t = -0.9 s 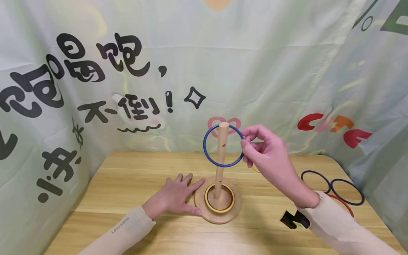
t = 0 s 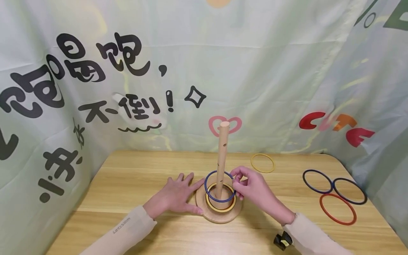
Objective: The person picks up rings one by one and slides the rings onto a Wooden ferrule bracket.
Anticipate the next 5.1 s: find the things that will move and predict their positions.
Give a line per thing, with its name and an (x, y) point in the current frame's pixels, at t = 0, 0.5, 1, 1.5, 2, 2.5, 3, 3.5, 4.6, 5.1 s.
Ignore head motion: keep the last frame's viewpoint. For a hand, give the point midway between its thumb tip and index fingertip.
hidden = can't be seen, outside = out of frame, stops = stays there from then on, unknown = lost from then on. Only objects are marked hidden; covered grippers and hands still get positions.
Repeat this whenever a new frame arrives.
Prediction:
blue plastic ring: (221, 186) (221, 194) stops
yellow plastic ring: (263, 163) (263, 163) (263, 163) (263, 163) (263, 163) (260, 164) (257, 169) (254, 183) (240, 143) (231, 139)
right hand: (236, 182) (236, 189) (238, 188) (260, 171) (261, 172) (260, 172) (262, 168) (263, 173) (267, 136) (254, 131)

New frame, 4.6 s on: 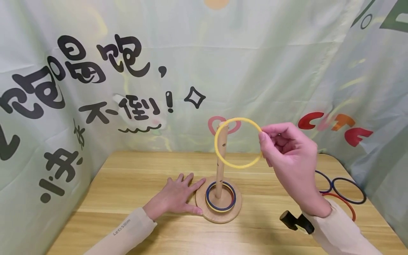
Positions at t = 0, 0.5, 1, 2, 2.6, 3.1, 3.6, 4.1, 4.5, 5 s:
yellow plastic ring: (239, 142) (230, 138) (226, 150) (222, 189) (221, 193) stops
red plastic ring: (338, 209) (338, 209) (338, 209) (338, 209) (338, 209) (338, 209) (338, 209) (338, 209) (337, 208) (325, 206)
right hand: (265, 136) (253, 130) (246, 143) (237, 182) (235, 187) (250, 188) (295, 196) (322, 200) (330, 208) (322, 215)

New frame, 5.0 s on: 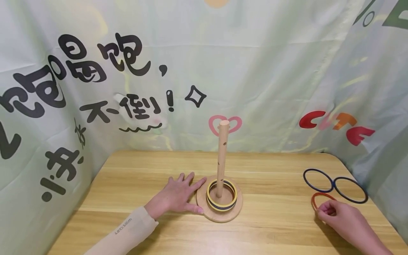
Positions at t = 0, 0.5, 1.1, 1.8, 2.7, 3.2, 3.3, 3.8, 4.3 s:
red plastic ring: (326, 205) (297, 206) (265, 204) (236, 151) (222, 156) (223, 185) (222, 186) (222, 192) (221, 194)
right hand: (324, 215) (304, 212) (285, 200) (264, 155) (239, 154) (237, 179) (237, 181) (237, 186) (239, 185)

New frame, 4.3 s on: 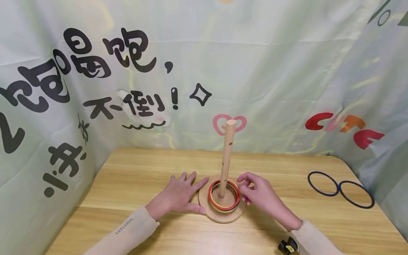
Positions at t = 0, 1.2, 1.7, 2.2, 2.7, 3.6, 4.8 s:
blue plastic ring: (323, 183) (323, 183) (324, 183) (312, 182) (286, 191) (256, 190) (235, 147)
right hand: (243, 186) (321, 183) (320, 189) (312, 189) (293, 196) (271, 179) (254, 142)

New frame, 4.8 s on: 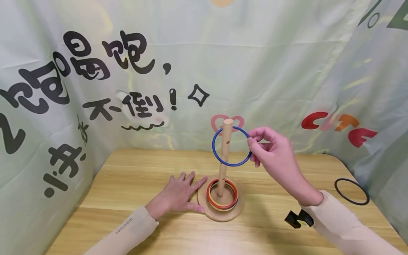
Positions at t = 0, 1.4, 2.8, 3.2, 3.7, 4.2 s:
blue plastic ring: (232, 146) (223, 190) stops
right hand: (251, 140) (240, 186) (300, 180) (334, 185) (343, 195) unknown

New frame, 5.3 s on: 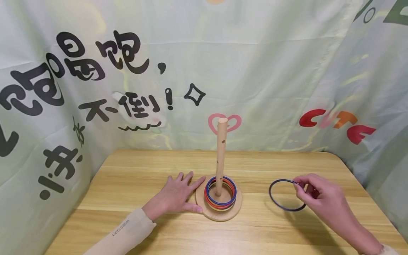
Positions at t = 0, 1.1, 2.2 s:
blue plastic ring: (288, 195) (231, 135) (223, 161)
right hand: (300, 188) (249, 125) (237, 153)

